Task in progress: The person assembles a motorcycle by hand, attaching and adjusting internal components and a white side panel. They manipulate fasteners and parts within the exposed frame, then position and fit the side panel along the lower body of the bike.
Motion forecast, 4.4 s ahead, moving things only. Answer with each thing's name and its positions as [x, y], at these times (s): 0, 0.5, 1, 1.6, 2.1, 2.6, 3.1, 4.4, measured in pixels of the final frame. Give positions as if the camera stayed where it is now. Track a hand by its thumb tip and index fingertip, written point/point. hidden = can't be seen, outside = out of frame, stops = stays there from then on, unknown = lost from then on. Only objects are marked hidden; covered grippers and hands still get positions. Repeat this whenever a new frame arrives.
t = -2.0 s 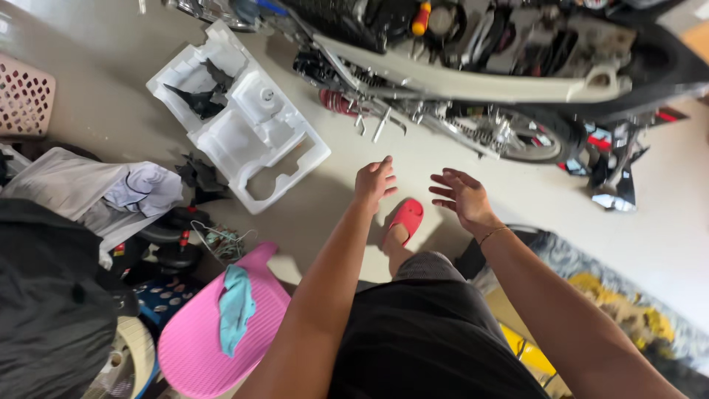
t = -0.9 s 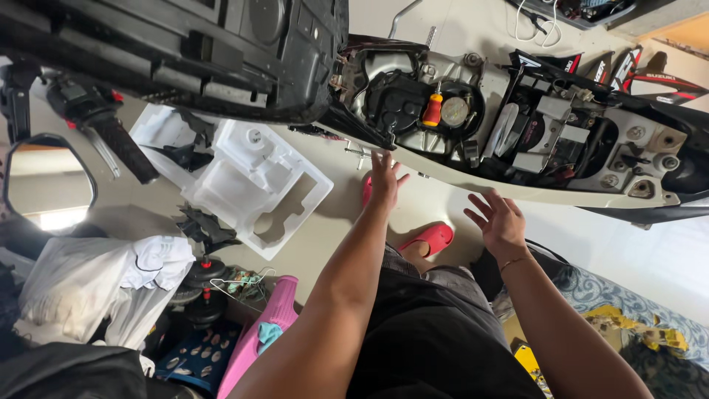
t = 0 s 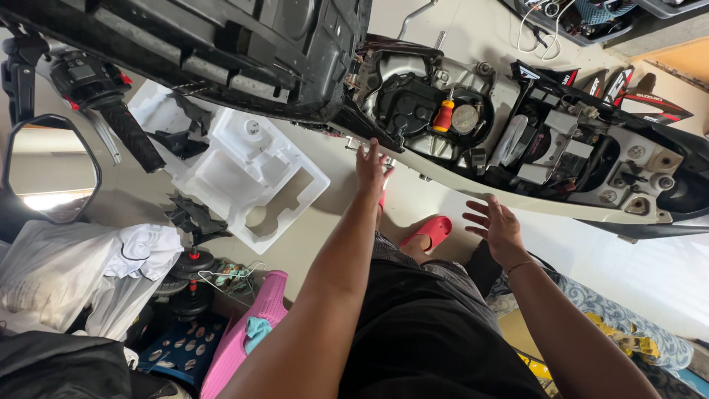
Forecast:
white motorcycle side panel: [485, 193] [490, 192] [486, 193] [476, 192] [464, 192] [475, 189] [566, 211] [566, 211]
left hand: [374, 141]/[362, 146] [373, 140]/[382, 144] [382, 144]/[355, 139] [389, 147]/[358, 144] [380, 145]/[357, 141] [381, 147]/[386, 146] [454, 199]/[451, 219] [445, 158]/[437, 150]
right hand: [492, 196]/[480, 199] [490, 198]/[477, 199] [420, 169]/[421, 152] [410, 154]/[406, 148] [396, 159]/[404, 144] [418, 221]/[419, 210] [472, 229]/[475, 231] [489, 126]/[494, 129]

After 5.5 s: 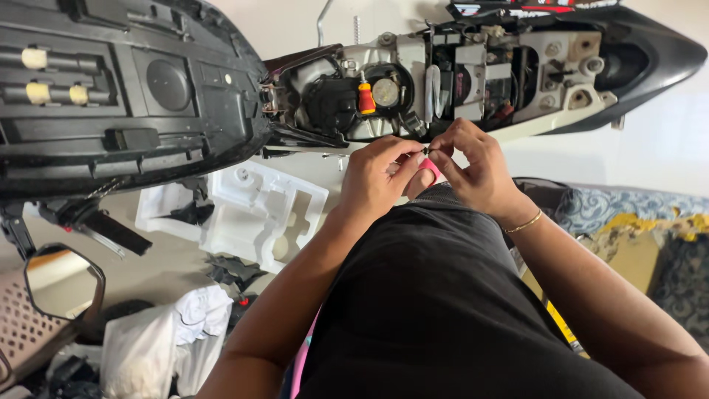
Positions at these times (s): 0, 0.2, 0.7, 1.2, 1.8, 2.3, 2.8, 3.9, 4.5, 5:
small dark screw: [427, 150] [435, 160] [488, 173] [596, 151] [596, 124] [609, 96] stops
left hand: [419, 156]/[417, 146] [431, 163]/[428, 158] [485, 171]/[481, 185] [598, 148]/[589, 159] [606, 127]/[595, 129] [612, 100]/[603, 101] [617, 99]/[608, 100] [621, 101]/[613, 92] [614, 100]/[619, 88] [612, 98]/[619, 88]
right hand: [434, 154]/[437, 148] [440, 169]/[446, 156] [500, 186]/[502, 178] [617, 158]/[617, 151] [633, 122]/[628, 114] [660, 81]/[700, 40] [649, 88]/[689, 43] [654, 96]/[691, 38] stops

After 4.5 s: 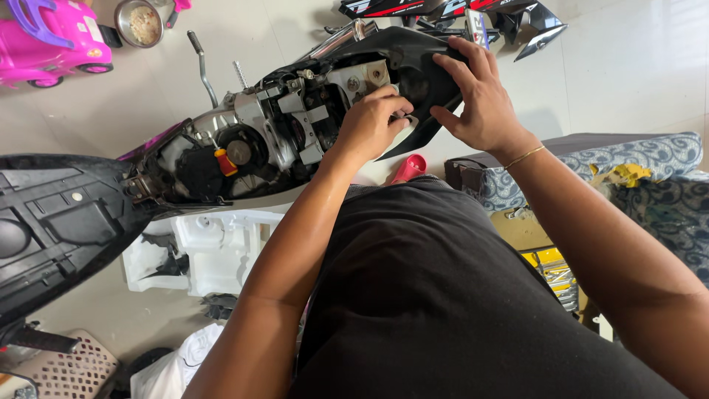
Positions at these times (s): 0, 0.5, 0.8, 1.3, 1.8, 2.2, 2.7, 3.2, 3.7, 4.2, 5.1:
white motorcycle side panel: [294, 194] [294, 194] [294, 194] [293, 198] [296, 199] [296, 205] [278, 213] [303, 198] [303, 197] [313, 193] [295, 199]
left hand: [408, 124]/[409, 112] [408, 122]/[410, 112] [404, 130]/[400, 100] [369, 167]/[358, 156] [368, 170]/[357, 154] [357, 177]/[346, 163] [343, 184]/[331, 174] [302, 193]/[299, 185] [301, 190]/[299, 190] [306, 186]/[305, 169] [265, 205]/[257, 185]
right hand: [436, 114]/[437, 58] [436, 115]/[437, 57] [437, 114]/[449, 50] [479, 117]/[501, 68] [477, 136]/[492, 87] [482, 149]/[495, 100] [457, 169]/[466, 126] [376, 219]/[383, 188] [363, 250]/[372, 223] [387, 271]/[399, 247] [321, 238]/[316, 226]

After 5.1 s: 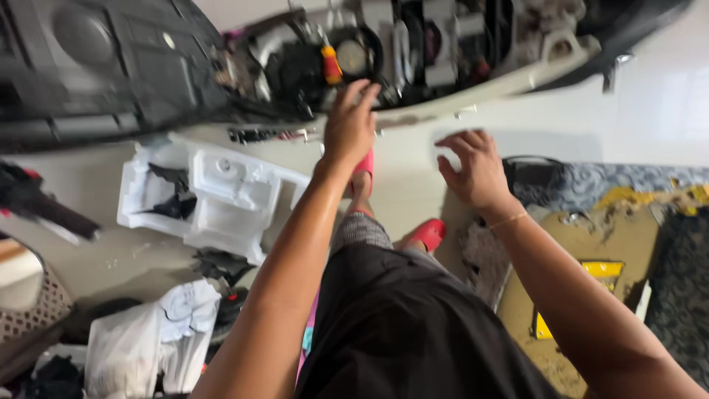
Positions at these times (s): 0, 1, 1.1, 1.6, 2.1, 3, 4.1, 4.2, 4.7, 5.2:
white motorcycle side panel: [427, 111] [383, 109] [376, 111] [379, 117] [387, 123] [404, 121] [396, 120] [398, 119] [412, 114] [412, 114]
left hand: [372, 120]/[375, 91] [364, 101]/[366, 91] [363, 103]/[364, 94] [365, 107]/[365, 95] [368, 109]/[372, 110] [368, 117]/[365, 113] [364, 121]/[367, 110] [363, 121]/[367, 111] [367, 130]/[357, 126] [385, 130]/[382, 125]
right hand: [442, 163]/[440, 148] [378, 94]/[375, 76] [374, 98]/[371, 83] [379, 95]/[376, 91] [389, 95]/[384, 93] [439, 55]/[436, 55] [408, 99]/[411, 84] [410, 97]/[412, 82] [445, 113]/[445, 101] [514, 189]/[508, 181]

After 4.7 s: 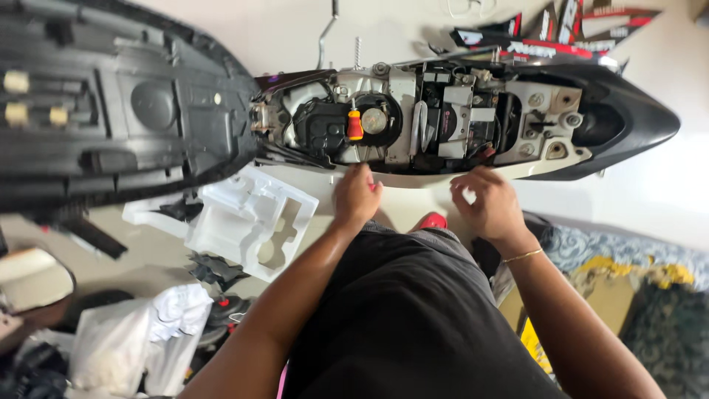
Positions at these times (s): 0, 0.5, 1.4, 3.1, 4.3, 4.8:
white motorcycle side panel: [415, 181] [415, 181] [415, 181] [358, 124] [382, 108] [378, 103]
left hand: [379, 184]/[371, 179] [396, 185]/[394, 180] [351, 252]/[354, 241] [283, 154]/[281, 151] [296, 153]/[297, 149] [281, 146]/[280, 135]
right hand: [452, 194]/[453, 182] [504, 264]/[500, 254] [427, 276]/[423, 261] [317, 164]/[316, 153] [357, 164]/[354, 162] [358, 164]/[356, 163]

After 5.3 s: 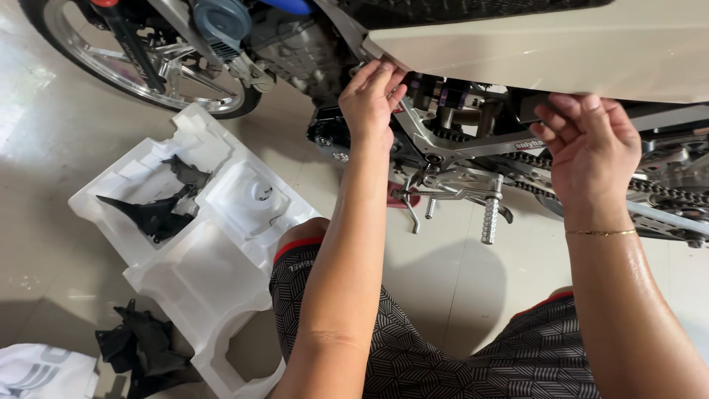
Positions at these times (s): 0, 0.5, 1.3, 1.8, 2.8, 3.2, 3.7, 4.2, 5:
white motorcycle side panel: [565, 53] [542, 57] [531, 54] outside outside outside outside outside hidden
left hand: [385, 65]/[382, 59] [401, 69]/[411, 67] [387, 66]/[394, 51] [379, 68]/[380, 63] [678, 309]/[692, 266] outside unknown
right hand: [593, 96]/[580, 101] [521, 129]/[511, 128] [470, 139]/[460, 140] [488, 163]/[479, 164] [631, 265]/[594, 239] outside unknown

